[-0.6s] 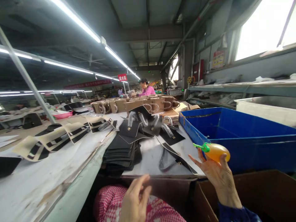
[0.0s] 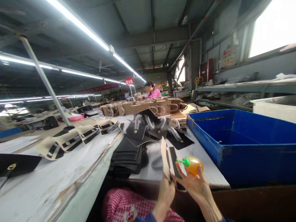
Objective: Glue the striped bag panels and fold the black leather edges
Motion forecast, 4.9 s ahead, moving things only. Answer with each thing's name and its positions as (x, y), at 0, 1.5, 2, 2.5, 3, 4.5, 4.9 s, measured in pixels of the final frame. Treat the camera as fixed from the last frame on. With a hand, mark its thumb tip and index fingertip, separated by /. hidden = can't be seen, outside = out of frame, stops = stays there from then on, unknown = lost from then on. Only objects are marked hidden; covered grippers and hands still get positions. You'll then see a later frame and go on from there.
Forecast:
orange glue bottle with green nozzle: (193, 165) (172, 146) (146, 128) (144, 119) (164, 126) (185, 158) (179, 157)
black and cream striped bag panel: (170, 162) outside outside stops
black and cream striped bag panel: (136, 131) (136, 131) (134, 131) (133, 124) (153, 158) (162, 180) (163, 188)
left hand: (176, 174)/(175, 172) outside unknown
right hand: (201, 163)/(190, 159) (176, 143)/(169, 142) (147, 126)/(145, 125) (147, 116)/(143, 116) (173, 123)/(159, 121) (193, 157)/(181, 153) (184, 155)/(176, 152)

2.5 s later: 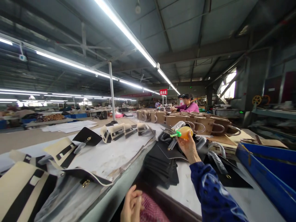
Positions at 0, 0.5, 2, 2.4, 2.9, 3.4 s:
orange glue bottle with green nozzle: (185, 133) (220, 149) (243, 202) (232, 195) (222, 210) (217, 203)
black and cream striped bag panel: (170, 134) (193, 180) (200, 212) outside (215, 191) (200, 190)
left hand: (142, 192)/(139, 186) (183, 181)/(187, 186) (179, 202)/(174, 189) (191, 208)/(189, 205) (189, 204)/(189, 193) (179, 202)/(179, 194)
right hand: (189, 130)/(183, 129) (238, 149)/(211, 141) (260, 207)/(234, 191) (242, 196)/(225, 186) outside/(221, 188) (209, 219)/(224, 191)

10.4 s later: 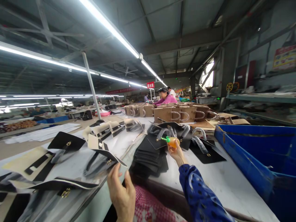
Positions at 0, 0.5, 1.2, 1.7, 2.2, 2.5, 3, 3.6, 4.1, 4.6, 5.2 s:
orange glue bottle with green nozzle: (173, 143) (201, 161) (189, 167) (201, 171) (190, 185) (190, 188) (188, 196) (188, 192) (193, 166) (198, 187) (205, 165)
black and cream striped bag panel: (159, 139) (166, 172) (186, 189) (171, 196) (172, 192) (167, 191) (165, 190) (166, 189) (158, 197) (167, 194) (169, 193)
left hand: (127, 170)/(119, 163) (168, 186)/(155, 162) (179, 184)/(175, 177) (171, 181)/(170, 176) (168, 186)/(169, 177) (166, 185)/(165, 176) (168, 188)/(169, 183) (161, 184)/(160, 176) (157, 183)/(155, 178) (159, 187)/(156, 181) (155, 186)/(151, 183)
right hand: (175, 139)/(172, 139) (205, 157)/(194, 155) (191, 166)/(185, 166) (201, 179)/(201, 158) (186, 194)/(194, 168) (190, 191)/(194, 170) (191, 189)/(192, 171) (185, 194)/(192, 168) (198, 169)/(201, 161) (209, 176)/(209, 169) (204, 170)/(212, 159)

